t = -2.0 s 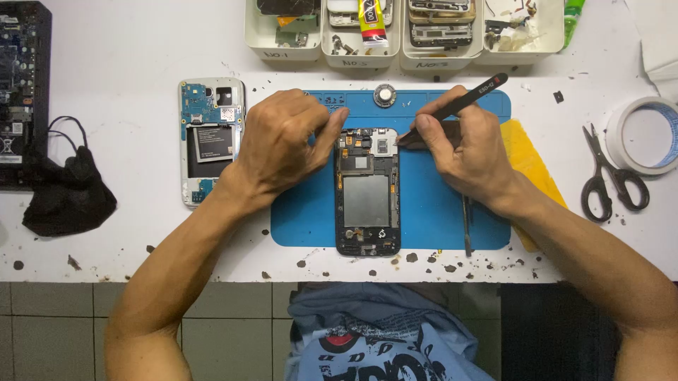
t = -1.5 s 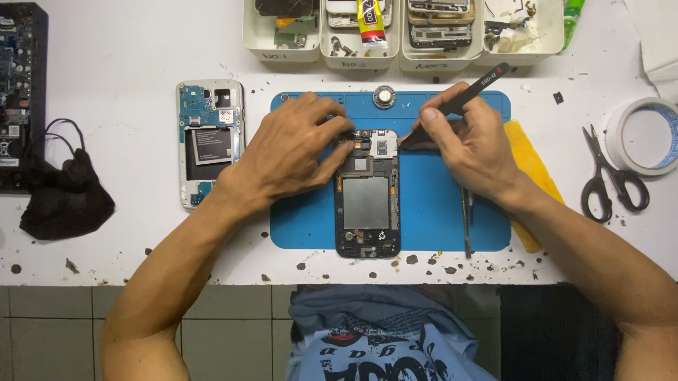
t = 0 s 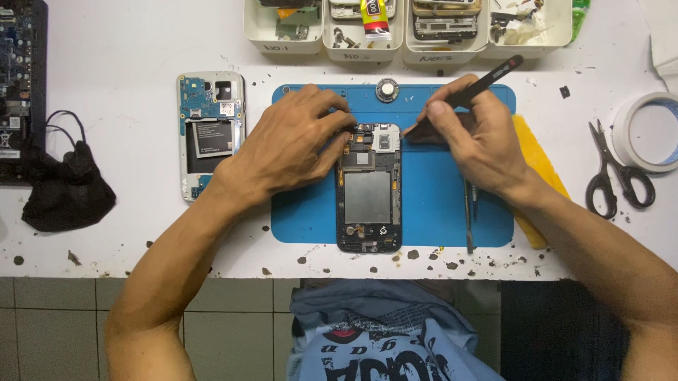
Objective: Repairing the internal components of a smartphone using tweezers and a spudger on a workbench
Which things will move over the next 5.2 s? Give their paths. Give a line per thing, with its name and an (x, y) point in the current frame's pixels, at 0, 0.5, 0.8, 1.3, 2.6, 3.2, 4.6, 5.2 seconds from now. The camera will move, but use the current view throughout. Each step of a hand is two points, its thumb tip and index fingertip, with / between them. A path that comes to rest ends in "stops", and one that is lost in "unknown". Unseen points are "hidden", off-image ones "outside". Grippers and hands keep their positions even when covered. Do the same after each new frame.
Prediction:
black tweezers: (466, 94) (483, 95) (476, 102) (466, 107) (550, 45) (538, 51) (465, 131) (462, 137)
black smartphone frame: (370, 187) (370, 187) (370, 187) (370, 189) (363, 183) (332, 145) (354, 163) (356, 164)
left hand: (348, 134)/(352, 127) (343, 114)/(332, 113) (344, 118)/(310, 139) (343, 130)/(341, 131) (335, 199)/(365, 152) (326, 194)/(336, 92) (357, 202)/(358, 124) (356, 202)/(357, 124)
right hand: (431, 104)/(425, 102) (450, 109)/(450, 102) (443, 118)/(446, 114) (433, 121)/(439, 122) (539, 34)/(519, 51) (544, 33)/(523, 47) (422, 154)/(420, 139) (424, 157)/(420, 143)

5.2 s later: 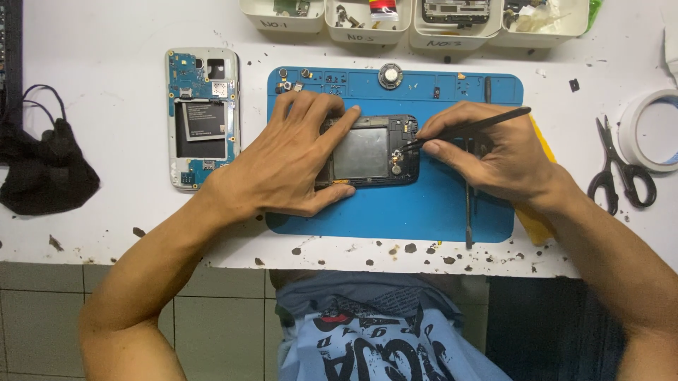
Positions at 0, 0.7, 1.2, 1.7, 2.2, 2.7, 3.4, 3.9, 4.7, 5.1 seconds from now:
black tweezers: (468, 128) (488, 99) (505, 73) (512, 109) (496, 124) (494, 91) (477, 102) (493, 106) (508, 88) (606, 22)
tiny silver metal bracket: hidden hidden (434, 138) (430, 162) (430, 162) (425, 156) (419, 149) (412, 138) (424, 128) (508, 70)
left hand: (353, 192)/(357, 111) (353, 193)/(358, 114) (353, 200)/(361, 118) (354, 197)/(362, 119) (355, 197)/(361, 119) (364, 194)/(365, 121) (409, 160)/(411, 155) (397, 156)/(398, 139) (394, 161)/(396, 126) (356, 170)/(356, 119)
right hand: (426, 148)/(423, 133) (444, 124)/(443, 115) (461, 92)/(463, 89) (472, 142)/(465, 130) (458, 152)/(449, 141) (454, 112)/(451, 107) (449, 114)/(444, 112) (449, 124)/(445, 114) (472, 109)/(466, 102) (549, 42)/(552, 34)

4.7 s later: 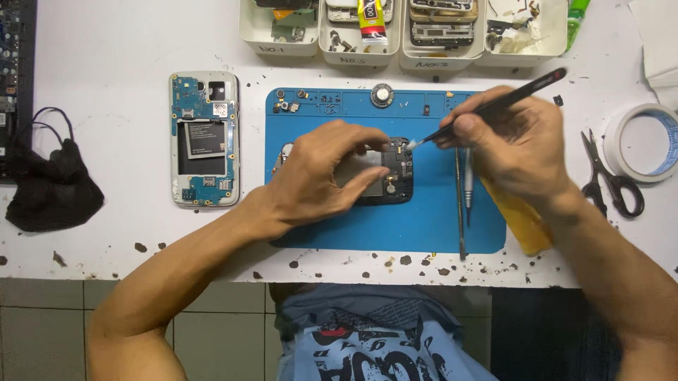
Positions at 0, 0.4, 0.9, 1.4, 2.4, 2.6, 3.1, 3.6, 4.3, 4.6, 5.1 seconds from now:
black tweezers: (489, 107) (578, 45) (568, 50) (587, 45) (505, 93) (510, 121) (556, 118) (471, 151) (463, 166) (462, 164) (476, 185)
tiny silver metal bracket: (412, 145) (489, 89) (487, 97) stops
small black screwdriver: (477, 110) (477, 110) (477, 110) (477, 110) (496, 163) (499, 173) (482, 153) stops
left hand: (385, 176)/(386, 144) (350, 184)/(349, 136) (345, 206)/(352, 142) (346, 204)/(352, 142) (342, 214)/(355, 145) (342, 210)/(353, 143) (344, 206)/(354, 145) (343, 210)/(349, 147) (344, 209)/(352, 148) (344, 209)/(352, 148) (345, 203)/(349, 150)
right hand: (457, 126)/(451, 120) (528, 63)/(530, 56) (522, 70)/(523, 63) (554, 48)/(557, 46) (486, 99)/(494, 102) (489, 132)/(510, 150) (567, 94)/(476, 124) (432, 171)/(426, 159) (429, 178)/(422, 167) (431, 178)/(423, 167) (433, 186)/(418, 180)

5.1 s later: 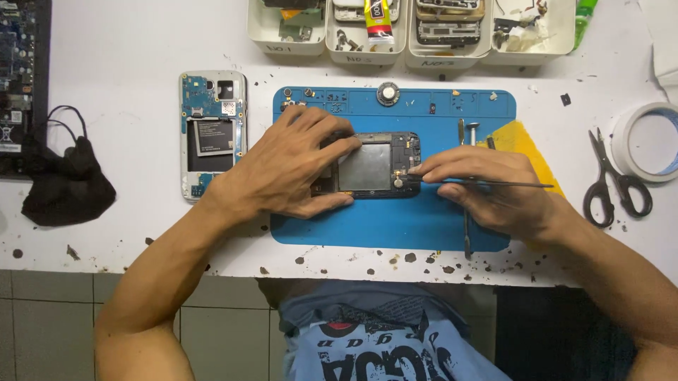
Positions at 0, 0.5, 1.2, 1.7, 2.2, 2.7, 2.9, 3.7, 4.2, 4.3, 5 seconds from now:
black tweezers: (482, 182) (480, 211) hidden hidden (472, 211) (475, 212) (476, 212) (478, 214) (477, 166) (473, 158) (467, 154)
right hand: (439, 183)/(424, 177) (437, 210)/(423, 200) (445, 208)/(420, 208) (440, 210)/(423, 199) (445, 202)/(422, 197) (447, 206)/(420, 198) (447, 206)/(421, 198) (448, 206)/(422, 199) (445, 174)/(432, 160) (443, 170)/(429, 159) (433, 168)/(420, 160)

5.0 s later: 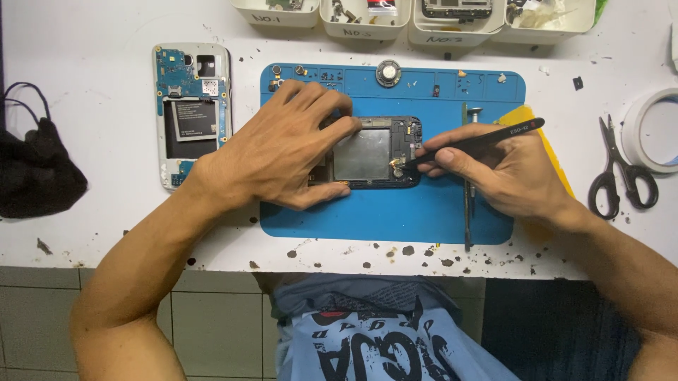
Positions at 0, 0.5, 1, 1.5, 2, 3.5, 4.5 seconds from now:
black tweezers: (475, 143) (474, 140) (476, 156) (472, 146) (475, 142) (593, 52) (599, 58)
coin-shaped vibration motor: (397, 173) (397, 172) (397, 172) (397, 172) (398, 172) (497, 84) (492, 84)
left hand: (349, 192)/(353, 127) (349, 192)/(353, 127) (348, 193)/(351, 127) (349, 191)/(352, 127) (348, 192)/(353, 127) (298, 71)/(283, 74) (255, 37)/(259, 30)
right hand: (437, 157)/(423, 148) (439, 157)/(423, 147) (435, 168)/(422, 153) (435, 162)/(422, 148) (438, 160)/(424, 147) (543, 60)/(535, 54) (551, 58)/(543, 59)

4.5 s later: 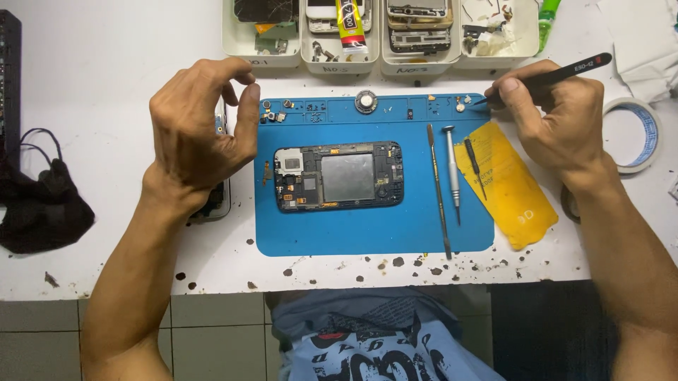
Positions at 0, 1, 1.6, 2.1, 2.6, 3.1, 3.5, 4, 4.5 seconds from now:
black tweezers: (543, 80) (538, 86) (533, 90) (531, 92) (527, 96) stops
left hand: (245, 82)/(248, 76) (256, 86)/(259, 85) (261, 91)/(265, 93) (330, 178)/(334, 139) (315, 146)/(324, 137) (311, 158)/(323, 146) (300, 157)/(314, 152) (307, 155)/(317, 128) (307, 216)/(327, 144)
right hand: (504, 82)/(498, 84) (498, 86)/(497, 85) (495, 91)/(496, 87) (495, 91)/(495, 86) (488, 98)/(485, 95) (490, 96)/(483, 96) (491, 96)/(483, 94) (486, 99)/(481, 97) (484, 101)/(480, 97)

